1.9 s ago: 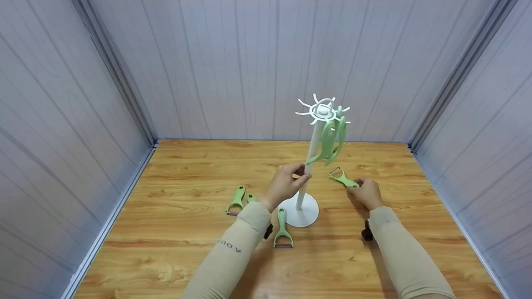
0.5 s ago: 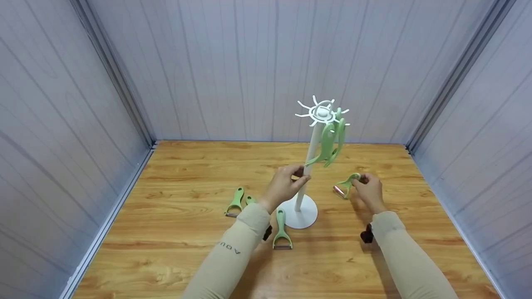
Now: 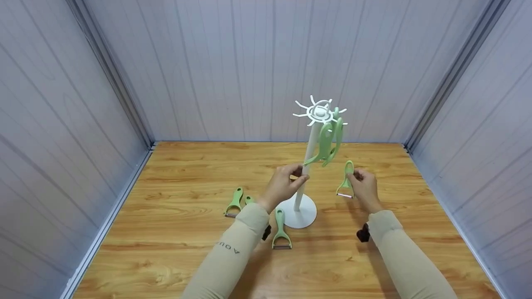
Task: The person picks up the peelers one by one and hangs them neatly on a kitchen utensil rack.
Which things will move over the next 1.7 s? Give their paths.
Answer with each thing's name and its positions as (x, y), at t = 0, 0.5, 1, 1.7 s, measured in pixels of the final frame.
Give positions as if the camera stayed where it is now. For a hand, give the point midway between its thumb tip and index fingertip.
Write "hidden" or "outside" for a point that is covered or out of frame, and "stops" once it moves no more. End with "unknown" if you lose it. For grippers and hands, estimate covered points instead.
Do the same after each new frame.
green vegetable peeler: (347, 179) (348, 175) (341, 162) (342, 139)
right hand: (345, 172) (346, 168) (338, 156) (337, 132)

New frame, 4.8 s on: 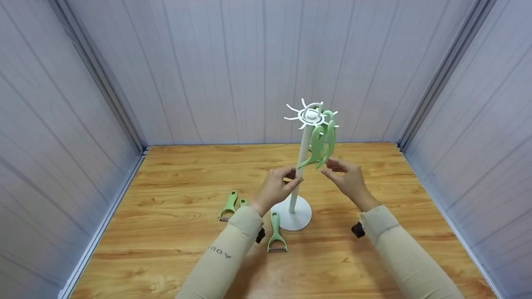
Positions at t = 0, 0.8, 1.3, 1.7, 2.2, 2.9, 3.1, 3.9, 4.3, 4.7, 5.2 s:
pale green vegetable peeler: (276, 233) (276, 233) (276, 233) (276, 233) (276, 232) (275, 232) (273, 228) (265, 210) (259, 186) (260, 172) (261, 161)
left hand: (301, 176) (281, 182) (273, 202) (271, 213) (274, 222) (275, 225) (269, 225) (263, 206) (259, 184) (260, 169) (260, 155)
right hand: (321, 164) (314, 175) (303, 176) (296, 177) (291, 178) stops

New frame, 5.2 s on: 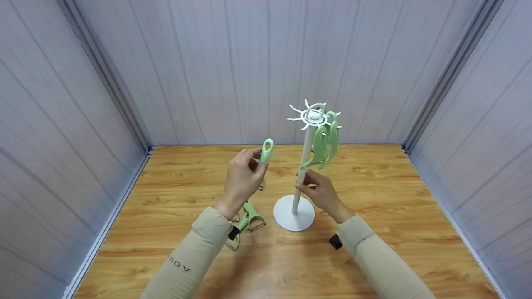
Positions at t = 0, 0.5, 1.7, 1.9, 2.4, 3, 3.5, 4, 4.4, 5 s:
pale green vegetable peeler: (263, 161) (271, 155) (300, 150) stops
left hand: (263, 156) (270, 149) (298, 143) (300, 143) (298, 146) (276, 158) (257, 168) (244, 179) (238, 186) (235, 196)

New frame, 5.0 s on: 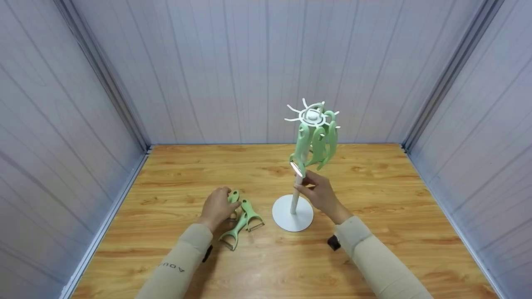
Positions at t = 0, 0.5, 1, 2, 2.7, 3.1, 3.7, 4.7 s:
green vegetable peeler: (233, 203) (233, 204) (229, 204) (225, 183) (235, 172) (239, 165) (246, 156) (260, 141)
left hand: (234, 196) (233, 204) (225, 207) (225, 181) (236, 170) (240, 164) (246, 156) (260, 141)

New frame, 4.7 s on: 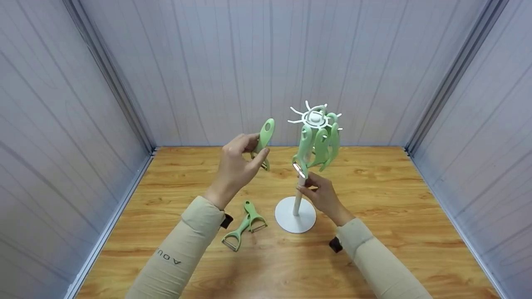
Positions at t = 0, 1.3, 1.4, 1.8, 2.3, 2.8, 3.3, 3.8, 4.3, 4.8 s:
green vegetable peeler: (263, 142) (291, 140) stops
left hand: (263, 142) (290, 138) (290, 139) (287, 141) (271, 153) (261, 170) (256, 185) (249, 194) (247, 200) (253, 202)

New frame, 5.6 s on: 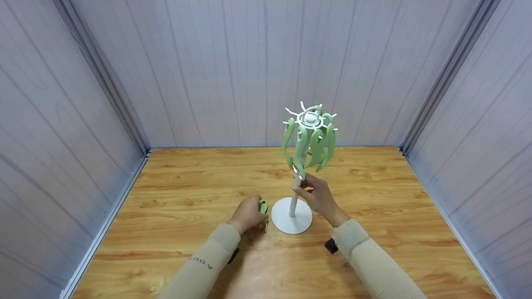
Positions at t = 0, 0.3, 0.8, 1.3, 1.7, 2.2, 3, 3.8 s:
green vegetable peeler: (263, 214) (266, 215) (265, 208) (263, 180) (260, 161) (263, 145) (269, 124) (281, 126)
left hand: (262, 206) (266, 211) (264, 206) (261, 177) (260, 157) (263, 142) (269, 121) (281, 122)

